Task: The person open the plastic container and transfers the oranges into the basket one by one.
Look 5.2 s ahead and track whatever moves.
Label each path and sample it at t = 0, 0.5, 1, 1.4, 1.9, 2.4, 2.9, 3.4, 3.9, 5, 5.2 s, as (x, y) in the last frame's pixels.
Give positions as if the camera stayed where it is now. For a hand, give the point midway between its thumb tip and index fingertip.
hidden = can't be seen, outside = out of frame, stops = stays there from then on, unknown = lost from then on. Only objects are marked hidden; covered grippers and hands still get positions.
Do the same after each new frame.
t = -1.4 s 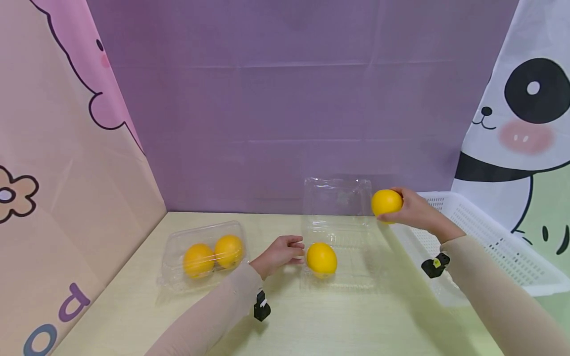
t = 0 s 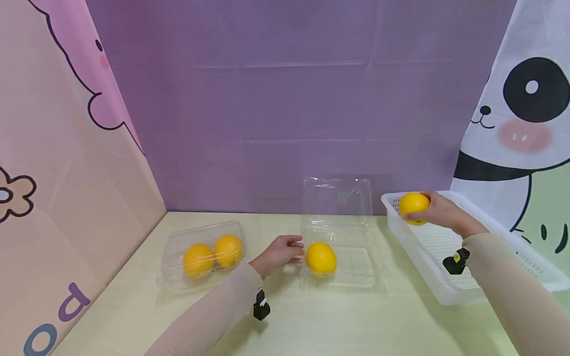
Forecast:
orange: (414, 208) (418, 214) (419, 217) (420, 219) (451, 242) (491, 271) stops
right hand: (398, 207) (401, 212) (405, 216) (406, 218) (404, 215) (402, 212) (395, 209) (384, 209) (376, 211) (349, 223) (345, 226)

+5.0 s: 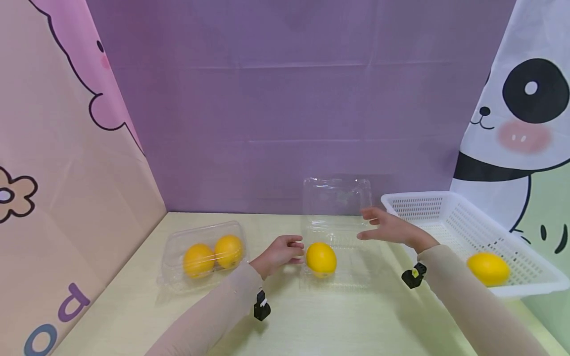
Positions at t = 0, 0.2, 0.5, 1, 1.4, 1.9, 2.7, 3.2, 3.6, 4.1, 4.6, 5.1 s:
right hand: (348, 223) (344, 226) (335, 232) (325, 240) (319, 244) (313, 249) (310, 252) (309, 252) (309, 251) (309, 252) (312, 248) (315, 243)

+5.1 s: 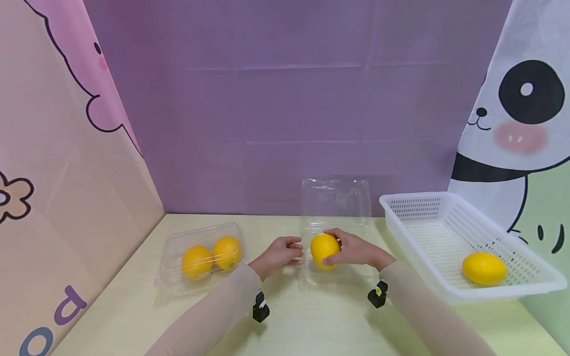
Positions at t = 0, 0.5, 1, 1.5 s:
orange: (325, 250) (330, 244) (335, 239) (344, 229)
right hand: (314, 245) (319, 239) (323, 233) (332, 226)

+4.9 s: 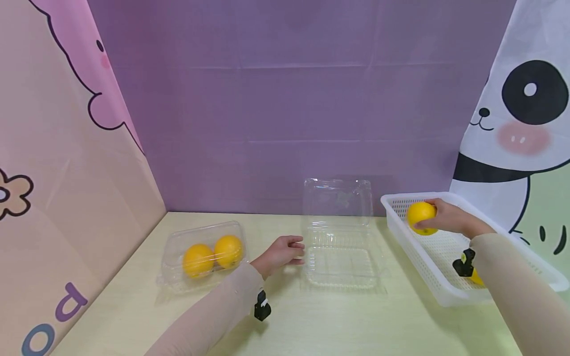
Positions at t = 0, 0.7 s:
orange: (423, 218) (433, 237)

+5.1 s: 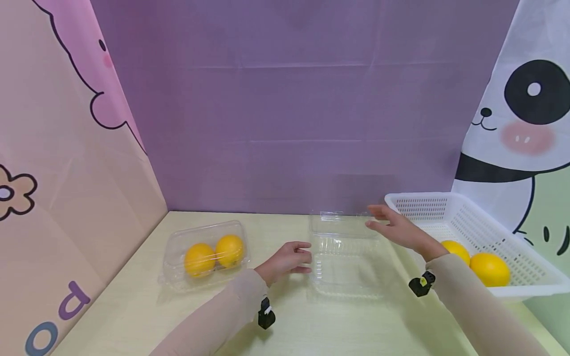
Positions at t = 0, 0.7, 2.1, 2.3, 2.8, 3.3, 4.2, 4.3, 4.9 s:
left hand: (303, 250) (300, 247) (281, 232) (279, 232) (266, 227) (247, 223) (212, 223) (209, 223) (194, 231)
right hand: (357, 215) (347, 216) (316, 222) (311, 222) (298, 224) (284, 226) (265, 236) (263, 236) (251, 243)

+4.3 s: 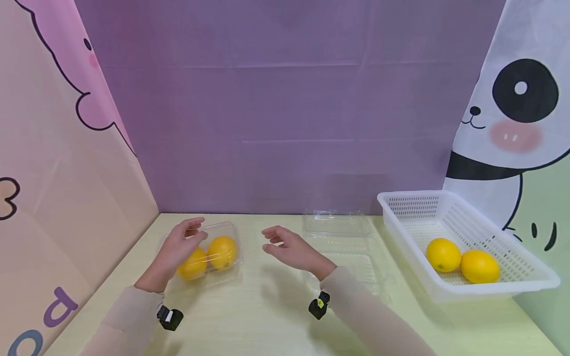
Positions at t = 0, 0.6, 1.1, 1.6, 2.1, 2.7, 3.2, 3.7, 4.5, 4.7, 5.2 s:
closed clear plastic container with two oranges: (200, 256) (200, 256) (200, 255) (201, 255) (203, 255) (208, 255) (212, 256) (214, 256) (226, 258) (229, 259) (235, 260)
left hand: (201, 225) (185, 233) (183, 239) (186, 241) (188, 241) (195, 241) (188, 237) unknown
right hand: (256, 238) (243, 245) (233, 250) (231, 255) (232, 256) (234, 256) (235, 255) (237, 254) (248, 257) (249, 257) (255, 259)

